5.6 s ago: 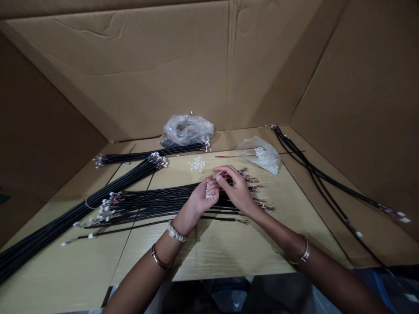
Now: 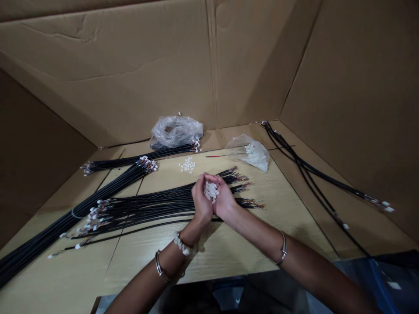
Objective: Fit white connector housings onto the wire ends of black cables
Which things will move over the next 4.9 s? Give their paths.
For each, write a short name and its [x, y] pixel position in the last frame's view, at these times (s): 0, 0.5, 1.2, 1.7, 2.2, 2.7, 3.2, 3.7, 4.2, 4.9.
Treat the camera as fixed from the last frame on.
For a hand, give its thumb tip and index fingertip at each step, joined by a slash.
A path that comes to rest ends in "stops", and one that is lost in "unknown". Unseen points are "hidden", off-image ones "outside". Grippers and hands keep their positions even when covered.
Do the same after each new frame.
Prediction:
handful of white connector housings: [211, 190] [204, 177] [197, 161] [192, 161] [194, 165] stops

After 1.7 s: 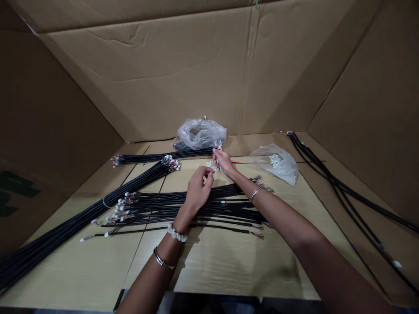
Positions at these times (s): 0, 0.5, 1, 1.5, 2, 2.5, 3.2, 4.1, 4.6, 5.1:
left hand: [213, 174]/[216, 174] [216, 182]/[218, 182] [208, 179]/[211, 178] [207, 179]/[210, 178] [207, 178]/[210, 178] [203, 177]/[207, 175] [217, 176]/[221, 177] [226, 185]/[229, 183] [235, 196]/[233, 187] [243, 206]/[244, 201]
right hand: [211, 148]/[215, 157] [221, 149]/[217, 153] [224, 203]/[218, 207] [224, 200]/[219, 201] [229, 200]/[227, 200] [230, 166]/[225, 161] [256, 172]/[249, 173] [243, 193]/[236, 183] [253, 179]/[258, 191] [271, 167]/[282, 184]

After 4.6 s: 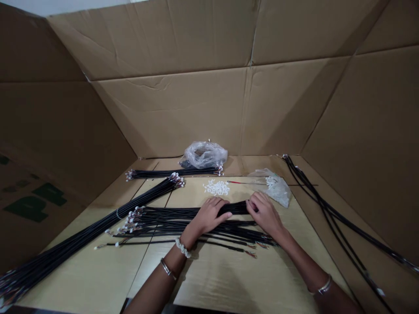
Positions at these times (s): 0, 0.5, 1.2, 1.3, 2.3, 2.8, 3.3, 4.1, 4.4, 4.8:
black cable with colored wire ends: hidden hidden hidden hidden [175, 217] [165, 185] [126, 123] [168, 221] [187, 216] [215, 186]
single white connector housing: hidden hidden hidden hidden hidden hidden [233, 189] [247, 197] hidden hidden
left hand: [232, 215]/[231, 206] [239, 225]/[240, 220] [237, 222]/[240, 222] [237, 221]/[239, 223] [218, 199]/[223, 193] [185, 122]/[191, 121] outside [220, 202]/[220, 207] [229, 195]/[230, 195] [242, 174]/[242, 171]
right hand: [248, 200]/[252, 211] [262, 190]/[273, 206] [256, 197]/[265, 212] [261, 195]/[268, 209] [227, 194]/[225, 196] [231, 195]/[228, 196] [234, 193]/[230, 195] [248, 196]/[245, 195] [244, 191]/[240, 187] [242, 174]/[238, 173]

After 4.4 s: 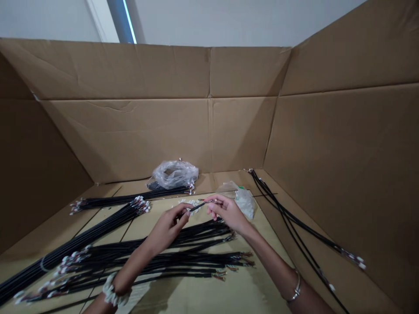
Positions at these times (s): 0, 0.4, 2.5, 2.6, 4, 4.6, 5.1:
black cable with colored wire ends: [141, 244] [168, 202] [150, 205] [152, 206] [154, 205] [157, 203] [151, 203]
left hand: [192, 212]/[195, 212] [196, 187]/[199, 185] unknown
right hand: [206, 206]/[204, 203] [195, 187]/[194, 187] [186, 180]/[189, 190] [187, 179]/[191, 190] [187, 179]/[190, 184] [187, 181]/[189, 183] [186, 177]/[187, 180]

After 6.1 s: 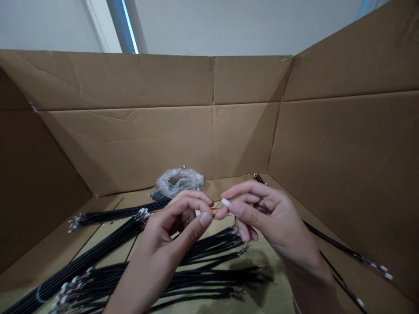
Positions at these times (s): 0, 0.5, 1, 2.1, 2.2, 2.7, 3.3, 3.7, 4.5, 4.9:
single white connector housing: [226, 202] [225, 205] [223, 205] [221, 206] [221, 206] [220, 207] [217, 207] [216, 207] [216, 203] [208, 198]
left hand: [213, 210]/[214, 222] [214, 211]/[215, 222] [213, 213]/[215, 221] [210, 211]/[215, 213] [210, 213]/[215, 215] [207, 212]/[213, 215] [203, 212]/[211, 218] [205, 213]/[211, 219] [202, 208]/[207, 213] [200, 203]/[204, 208]
right hand: [228, 202]/[222, 200] [223, 206]/[221, 201] [221, 208]/[217, 202] [221, 210]/[219, 201] [222, 210]/[220, 208] [224, 212]/[220, 212] [220, 212]/[217, 212] [220, 215]/[217, 213] [216, 210]/[214, 202] [216, 210]/[214, 204]

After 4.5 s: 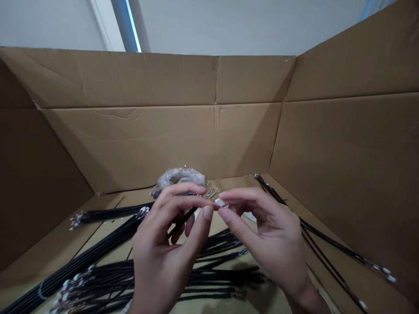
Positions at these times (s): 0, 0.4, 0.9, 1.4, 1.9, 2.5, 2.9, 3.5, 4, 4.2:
single white connector housing: [220, 202] [212, 197] [198, 193] [197, 192] [211, 196] [225, 200] [223, 200] [231, 197] [229, 196] [224, 199]
left hand: [206, 208]/[211, 212] [204, 202]/[208, 207] [198, 196]/[201, 195] [198, 196]/[200, 195] [207, 201]/[209, 201] [210, 199]/[215, 198] [205, 195]/[210, 201] [211, 211]/[205, 204] [209, 207]/[202, 203] [209, 208]/[200, 202]
right hand: [221, 210]/[219, 202] [220, 209]/[218, 203] [222, 203]/[219, 207] [222, 201]/[219, 202] [218, 201]/[219, 192] [220, 195]/[220, 199] [218, 194]/[218, 198] [220, 190]/[220, 192] [224, 190]/[219, 190] [223, 196]/[222, 203]

